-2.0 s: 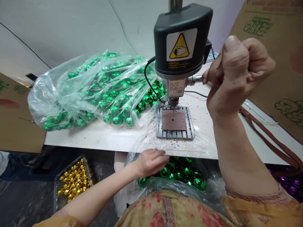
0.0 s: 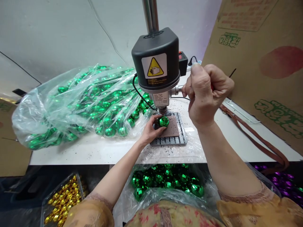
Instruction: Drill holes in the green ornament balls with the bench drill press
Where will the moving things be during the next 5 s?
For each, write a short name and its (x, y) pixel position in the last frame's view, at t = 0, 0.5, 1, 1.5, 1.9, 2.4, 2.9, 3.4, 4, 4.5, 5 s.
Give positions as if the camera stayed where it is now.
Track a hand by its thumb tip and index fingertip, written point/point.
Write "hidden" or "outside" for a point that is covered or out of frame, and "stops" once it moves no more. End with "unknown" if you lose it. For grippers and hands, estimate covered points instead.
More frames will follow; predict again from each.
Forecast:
drill press feed lever: (184, 89) (184, 83) (181, 95) (183, 92) (183, 92) (184, 94) (183, 90) (182, 90) (183, 91) stops
green faceted ornament ball: (163, 122) (165, 123) (166, 123) (166, 123) (166, 123) (166, 123) (166, 176) hidden hidden hidden hidden
green faceted ornament ball: hidden hidden hidden hidden hidden hidden hidden (140, 110) (143, 114) (160, 120) (165, 120)
left hand: (166, 127)/(162, 116) (169, 126)/(163, 118) (170, 127)/(164, 118) (170, 127)/(164, 119) (170, 127)/(164, 119) (170, 127)/(164, 119) (171, 184)/(171, 170) (142, 111)/(142, 107) (145, 112)/(141, 110) (161, 121)/(157, 115) (166, 124)/(162, 114)
right hand: (194, 63)/(198, 93) (198, 34)/(199, 75) (193, 72)/(195, 101) (193, 91)/(198, 110) (190, 97)/(198, 114) (189, 98)/(195, 117) (194, 54)/(200, 87) (192, 64)/(197, 94) (192, 66)/(199, 96) (194, 66)/(197, 96) (194, 68)/(197, 97)

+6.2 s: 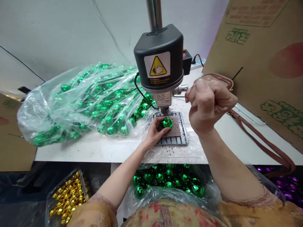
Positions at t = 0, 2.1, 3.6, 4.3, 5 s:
drill press feed lever: (187, 92) (186, 91) (192, 87) (190, 85) (186, 91)
right hand: (200, 80)/(201, 106) (199, 56)/(205, 86) (204, 49)/(202, 84) (200, 44)/(203, 85) (195, 92)/(202, 113)

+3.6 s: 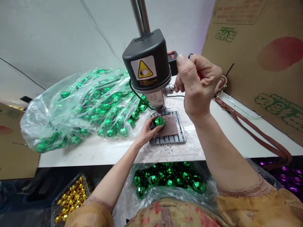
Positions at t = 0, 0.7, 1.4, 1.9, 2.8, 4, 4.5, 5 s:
green faceted ornament ball: hidden hidden hidden hidden hidden (139, 115) (154, 119) (160, 120)
left hand: (162, 126)/(159, 116) (169, 126)/(162, 118) (169, 126)/(163, 118) (169, 127)/(163, 118) (146, 186)/(152, 176) (134, 112)/(136, 109) (155, 117)/(151, 113) (163, 124)/(158, 114)
right hand: (179, 52)/(187, 83) (177, 48)/(188, 84) (181, 91)/(191, 111) (180, 100)/(193, 115) (183, 57)/(191, 82) (180, 64)/(187, 94) (178, 63)/(186, 94) (177, 65)/(188, 94)

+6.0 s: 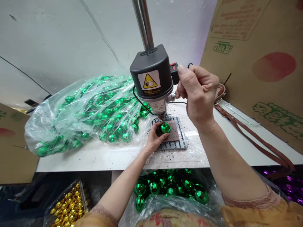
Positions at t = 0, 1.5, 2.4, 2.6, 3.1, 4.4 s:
drill press feed lever: (177, 94) (178, 101) (178, 100) (176, 101) (175, 100) (178, 97)
green faceted ornament ball: (165, 128) (166, 129) (161, 186) hidden hidden hidden
left hand: (170, 133)/(163, 123) (170, 132)/(164, 123) (161, 191)/(167, 178) (160, 189)/(168, 178) (142, 122)/(145, 116) (162, 125)/(159, 119)
right hand: (176, 65)/(187, 91) (182, 106)/(191, 121) (184, 68)/(194, 90) (180, 72)/(192, 92) (179, 78)/(187, 98) (182, 74)/(189, 101)

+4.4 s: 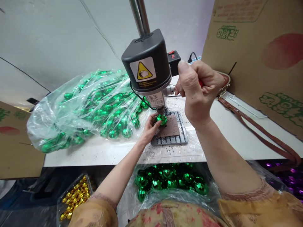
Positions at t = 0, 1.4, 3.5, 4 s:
green faceted ornament ball: hidden hidden (144, 103) (153, 124)
left hand: (161, 120)/(159, 114) (170, 126)/(164, 118) (147, 105)/(145, 100) (153, 123)/(150, 117)
right hand: (180, 59)/(188, 93) (182, 94)/(192, 111) (178, 57)/(185, 90) (182, 62)/(186, 94)

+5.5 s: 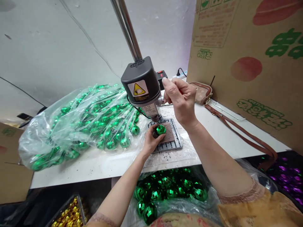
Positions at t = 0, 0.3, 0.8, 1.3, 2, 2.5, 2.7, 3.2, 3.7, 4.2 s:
drill press feed lever: (165, 99) (164, 101) (165, 102) (166, 104) (162, 104) (162, 99) (163, 95) (164, 101) stops
green faceted ornament ball: (160, 130) (160, 130) (161, 131) (161, 130) (157, 143) hidden hidden hidden hidden hidden
green faceted ornament ball: (134, 131) (134, 131) (134, 131) (134, 131) (134, 131) (134, 131) (134, 131) (135, 128) (149, 131) (157, 130)
left hand: (165, 134)/(159, 125) (165, 134)/(159, 125) (165, 134)/(159, 125) (165, 134)/(159, 125) (162, 146)/(156, 138) (166, 188)/(168, 179) (140, 138)/(144, 134) (137, 132)/(137, 125) (147, 129)/(147, 125) (160, 131)/(156, 125)
right hand: (162, 80)/(173, 101) (167, 95)/(174, 112) (168, 104)/(178, 118) (170, 108)/(179, 120) (160, 88)/(174, 100) (158, 84)/(172, 96) (159, 80)/(172, 96) (162, 77)/(172, 96) (160, 77)/(172, 96) (162, 81)/(173, 96)

